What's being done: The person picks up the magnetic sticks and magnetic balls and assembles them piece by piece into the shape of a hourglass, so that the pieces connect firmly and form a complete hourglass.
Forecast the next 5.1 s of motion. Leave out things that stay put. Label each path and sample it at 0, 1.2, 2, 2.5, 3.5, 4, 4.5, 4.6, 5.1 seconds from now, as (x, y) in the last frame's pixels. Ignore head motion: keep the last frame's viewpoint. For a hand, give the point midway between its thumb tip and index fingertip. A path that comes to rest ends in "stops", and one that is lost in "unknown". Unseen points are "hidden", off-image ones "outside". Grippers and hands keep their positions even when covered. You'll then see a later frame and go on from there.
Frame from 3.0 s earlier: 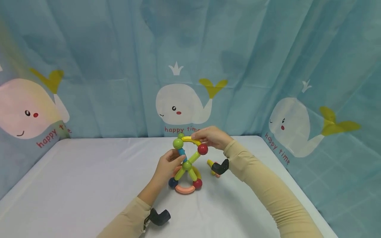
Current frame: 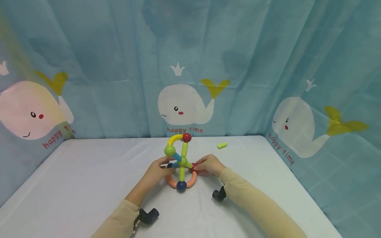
short light green magnetic stick: (222, 145) (222, 147) (218, 149) (217, 149) (206, 148) (196, 154) (191, 154) stops
left hand: (171, 165) (166, 172) stops
right hand: (191, 168) (224, 145) (218, 147) (215, 148) (204, 146) (195, 153) (189, 153) (188, 153) (187, 155)

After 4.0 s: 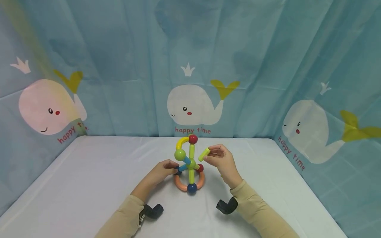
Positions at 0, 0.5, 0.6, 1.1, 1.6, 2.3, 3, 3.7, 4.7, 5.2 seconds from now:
short light green magnetic stick: (204, 155) (199, 155) (198, 155) (197, 157) stops
right hand: (203, 153) (197, 154) (196, 154) (195, 156) (194, 159) (194, 136) (191, 135) (185, 140) (198, 142) (201, 147)

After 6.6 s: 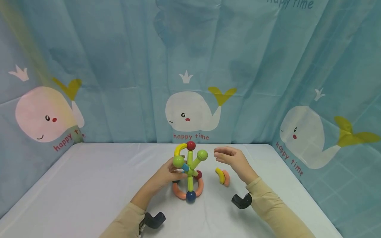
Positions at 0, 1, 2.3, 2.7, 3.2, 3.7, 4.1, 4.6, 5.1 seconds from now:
light green magnetic ball: (202, 155) (202, 155) (202, 155) (202, 155) (204, 158) (205, 162) stops
curved pink magnetic stick: (227, 178) (226, 178) (208, 144) (207, 144) (206, 146) (207, 149) (205, 151) stops
left hand: (182, 167) (183, 164) (184, 164) (183, 165) (179, 162) (179, 141) (183, 145) (182, 145) (170, 160)
right hand: (211, 153) (225, 179) (203, 143) (200, 144) (200, 145) (200, 148) (198, 150) (197, 150) (205, 172)

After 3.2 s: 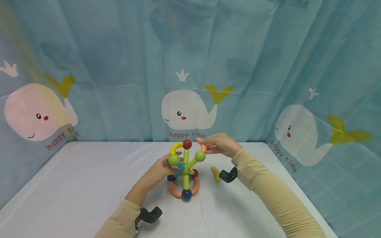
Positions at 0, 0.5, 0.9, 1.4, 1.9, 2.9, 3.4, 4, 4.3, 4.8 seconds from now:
curved pink magnetic stick: (202, 144) (203, 147) (202, 149) (200, 149) (199, 148) (189, 142) stops
curved yellow magnetic stick: (216, 173) (216, 173) (216, 173) (216, 173) (216, 173) (216, 173) (216, 173) (216, 174) (214, 174) (209, 169)
left hand: (175, 161) (176, 140) (179, 144) (178, 144) (166, 159) (163, 187) (158, 153) (171, 143) stops
right hand: (196, 143) (196, 147) (194, 148) (193, 148) (201, 170) (185, 167) (215, 165) (211, 175) (210, 174) (203, 169)

